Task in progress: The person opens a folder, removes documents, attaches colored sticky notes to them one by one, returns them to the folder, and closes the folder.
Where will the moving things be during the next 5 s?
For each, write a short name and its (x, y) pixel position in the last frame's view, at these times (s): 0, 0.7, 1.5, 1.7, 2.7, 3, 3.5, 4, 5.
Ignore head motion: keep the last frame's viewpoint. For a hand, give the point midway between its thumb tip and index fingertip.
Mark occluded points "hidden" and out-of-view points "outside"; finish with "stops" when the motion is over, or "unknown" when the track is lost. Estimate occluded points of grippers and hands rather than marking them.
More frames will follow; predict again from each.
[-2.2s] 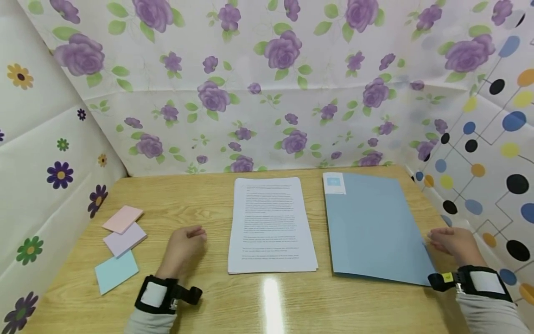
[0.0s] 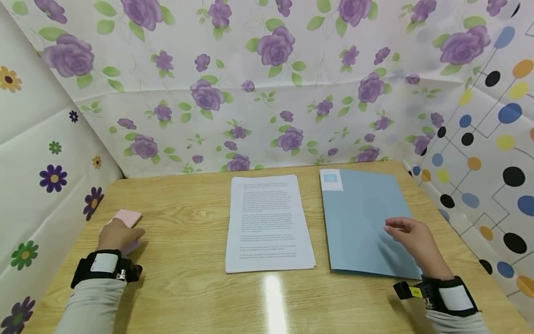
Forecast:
purple sticky note pad: (129, 245) (185, 233) (227, 242) (232, 245) (251, 260) (252, 259) (256, 264) (280, 247) (290, 241)
left hand: (135, 231) (191, 210) (230, 240) (230, 237) (237, 257) (239, 257) (248, 244) (262, 232) (253, 219)
right hand: (378, 224) (357, 223) (299, 241) (297, 242) (284, 250) (285, 250) (286, 249) (287, 249) (300, 244)

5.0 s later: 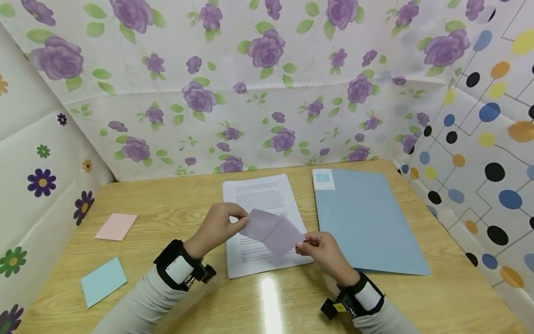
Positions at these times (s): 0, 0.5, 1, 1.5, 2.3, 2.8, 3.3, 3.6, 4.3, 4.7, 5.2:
purple sticky note pad: (284, 239) (306, 232) (331, 230) (407, 243) (450, 261) (432, 263) (421, 258) stops
single purple sticky note: (260, 225) (241, 204) (244, 213) (246, 217) (243, 219) (245, 220) (244, 217) (243, 213) (257, 202) (263, 208) (261, 207)
blue paper folder: (363, 220) (363, 220) (363, 220) (363, 220) (363, 220) (355, 219) (349, 216) stops
left hand: (246, 219) (228, 204) (231, 211) (232, 214) (230, 216) (231, 217) (229, 217) (229, 214) (241, 208) (246, 211) (244, 206)
right hand: (294, 243) (314, 240) (340, 238) (408, 256) (450, 278) (434, 285) (427, 280) (413, 266) (296, 207) (271, 202) (270, 199)

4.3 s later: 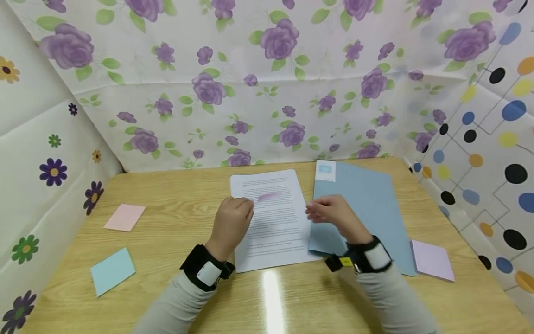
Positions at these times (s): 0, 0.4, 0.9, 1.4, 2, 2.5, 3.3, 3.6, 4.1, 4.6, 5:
single purple sticky note: (265, 198) (271, 204) (269, 203) (265, 206) (259, 208) (254, 203) (253, 207) (252, 207) (249, 201) (248, 206) (247, 210)
left hand: (250, 203) (255, 207) (252, 202) (252, 210) (245, 207) (239, 202) (238, 204) (237, 205) (237, 199) (244, 208) (245, 207)
right hand: (305, 204) (280, 198) (278, 195) (273, 201) (267, 201) (261, 197) (260, 202) (260, 202) (256, 196) (245, 214) (243, 213)

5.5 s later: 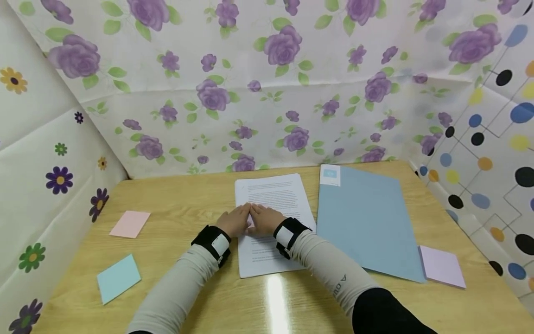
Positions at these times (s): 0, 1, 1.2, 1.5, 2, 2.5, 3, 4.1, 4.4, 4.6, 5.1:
pink sticky note pad: (130, 224) (130, 224) (130, 224) (130, 224) (130, 224) (130, 224) (133, 223) (147, 221) (151, 221) (154, 221) (191, 199)
right hand: (246, 217) (260, 213) (260, 213) (260, 209) (266, 206) (268, 218) (271, 224) stops

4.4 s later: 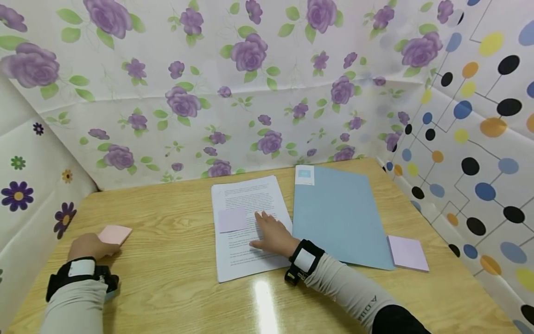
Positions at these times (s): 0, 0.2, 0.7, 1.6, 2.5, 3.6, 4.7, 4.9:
pink sticky note pad: (122, 232) (125, 231) (165, 207) (245, 200) (257, 208) (259, 217) stops
single pink sticky note: hidden hidden hidden hidden hidden (255, 214) (237, 213) (232, 211)
right hand: (251, 227) (250, 228) (250, 226) (249, 215) (251, 216) (260, 214) (266, 214) (266, 213)

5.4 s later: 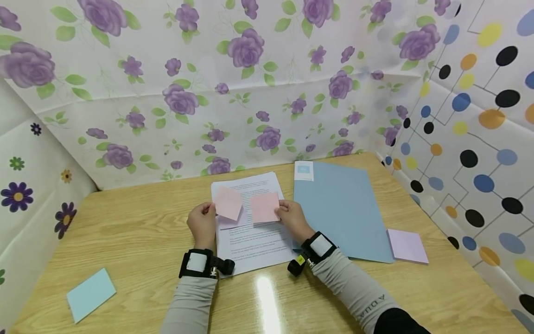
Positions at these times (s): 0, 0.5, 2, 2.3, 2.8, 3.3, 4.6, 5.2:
pink sticky note pad: (265, 208) (320, 188) (413, 241) (412, 245) stops
single pink sticky note: (229, 204) (230, 204) (230, 204) (231, 205) (230, 204) (229, 198) (264, 196) (264, 202)
left hand: (213, 203) (214, 204) (214, 204) (215, 204) (214, 204) (215, 199) (260, 204) (256, 202)
right hand: (273, 205) (327, 190) (421, 241) (427, 248) (407, 231) (334, 199) (265, 194) (271, 197)

